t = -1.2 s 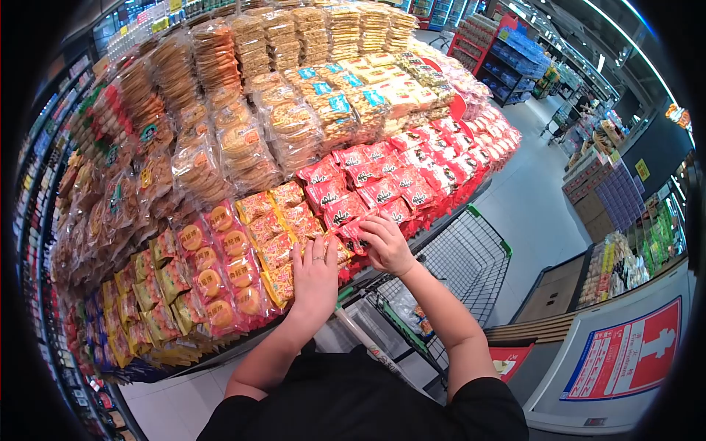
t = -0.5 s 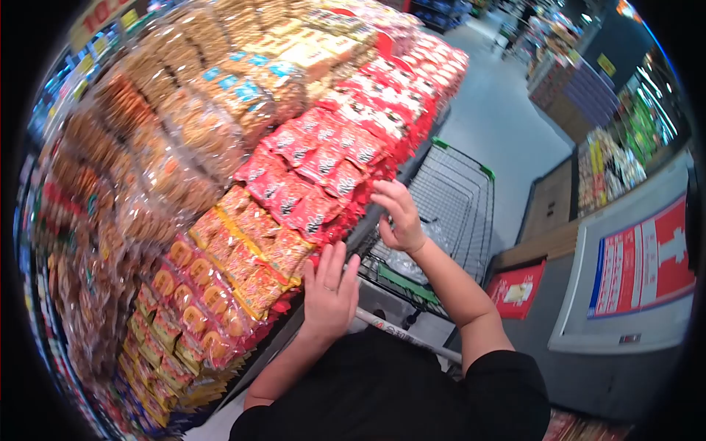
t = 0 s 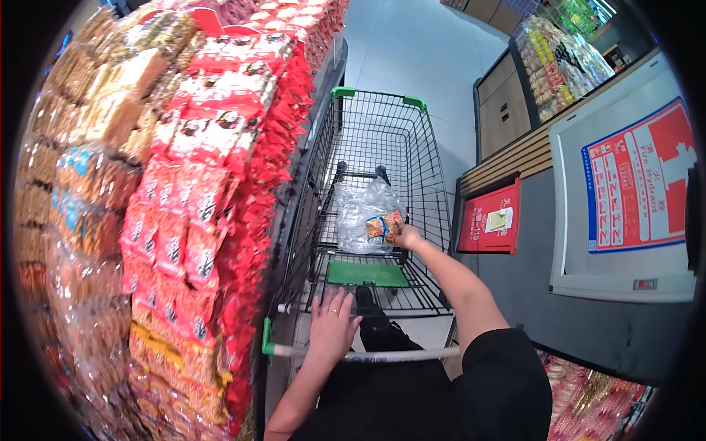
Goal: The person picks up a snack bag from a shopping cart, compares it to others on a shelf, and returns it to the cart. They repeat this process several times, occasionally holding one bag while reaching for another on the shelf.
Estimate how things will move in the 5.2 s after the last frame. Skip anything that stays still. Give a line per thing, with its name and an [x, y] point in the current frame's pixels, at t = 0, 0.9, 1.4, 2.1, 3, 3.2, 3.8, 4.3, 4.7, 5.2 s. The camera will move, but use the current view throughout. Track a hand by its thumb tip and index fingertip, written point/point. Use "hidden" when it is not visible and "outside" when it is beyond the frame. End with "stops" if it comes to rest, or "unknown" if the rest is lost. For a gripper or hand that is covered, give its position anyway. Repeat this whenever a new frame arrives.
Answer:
blue-edged orange snack bag: [390, 226] [389, 232] [384, 240] [365, 229] [388, 230] [377, 289] outside [151, 403] [133, 346] [134, 342]
blue-edged orange snack bag: hidden hidden hidden hidden [377, 234] [362, 292] [264, 427] outside outside outside
blue-edged orange snack bag: [376, 229] [376, 229] [376, 229] [360, 242] [368, 231] [348, 282] [263, 392] [252, 431] [256, 433] [251, 430]
left hand: [359, 320]/[350, 296] [349, 302]/[348, 285] [350, 301]/[350, 285] [350, 301]/[350, 285] [343, 285]/[336, 268] [322, 286]/[321, 269] outside/[244, 399] outside outside outside/[237, 440]
right hand: [393, 239]/[396, 236] [387, 225]/[394, 214] [386, 249]/[396, 229] [359, 246]/[364, 232] [383, 246]/[379, 232] [377, 311]/[358, 277] outside/[255, 420] [172, 398]/[133, 385] [140, 334]/[119, 332] [140, 329]/[130, 331]

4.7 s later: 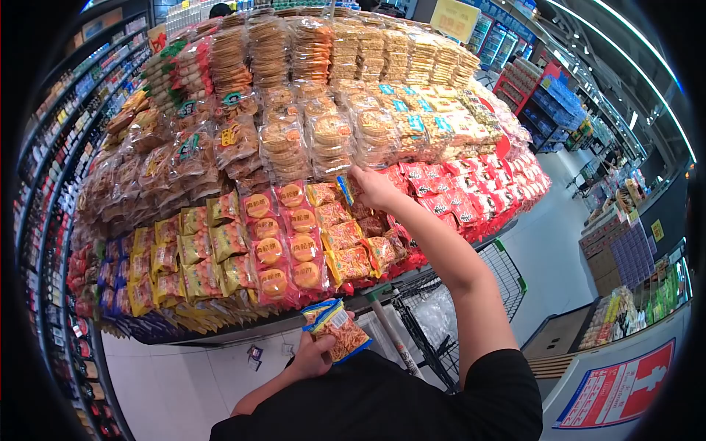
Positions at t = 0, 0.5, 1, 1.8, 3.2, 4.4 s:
blue-edged orange snack bag: [343, 334] [347, 325] [355, 317] [336, 280] [357, 256] [362, 208]
blue-edged orange snack bag: [322, 320] [325, 313] [332, 307] [307, 280] [326, 313] [339, 305]
left hand: [333, 341]/[338, 309] [339, 331]/[342, 301] [345, 321]/[349, 294] [337, 296]/[319, 270] [350, 304]/[323, 290] [335, 300]/[346, 285]
right hand: [363, 195]/[353, 175] [359, 194]/[353, 185] [365, 204]/[354, 187] [346, 306]/[356, 279] [357, 271]/[371, 244] [378, 210]/[369, 204]

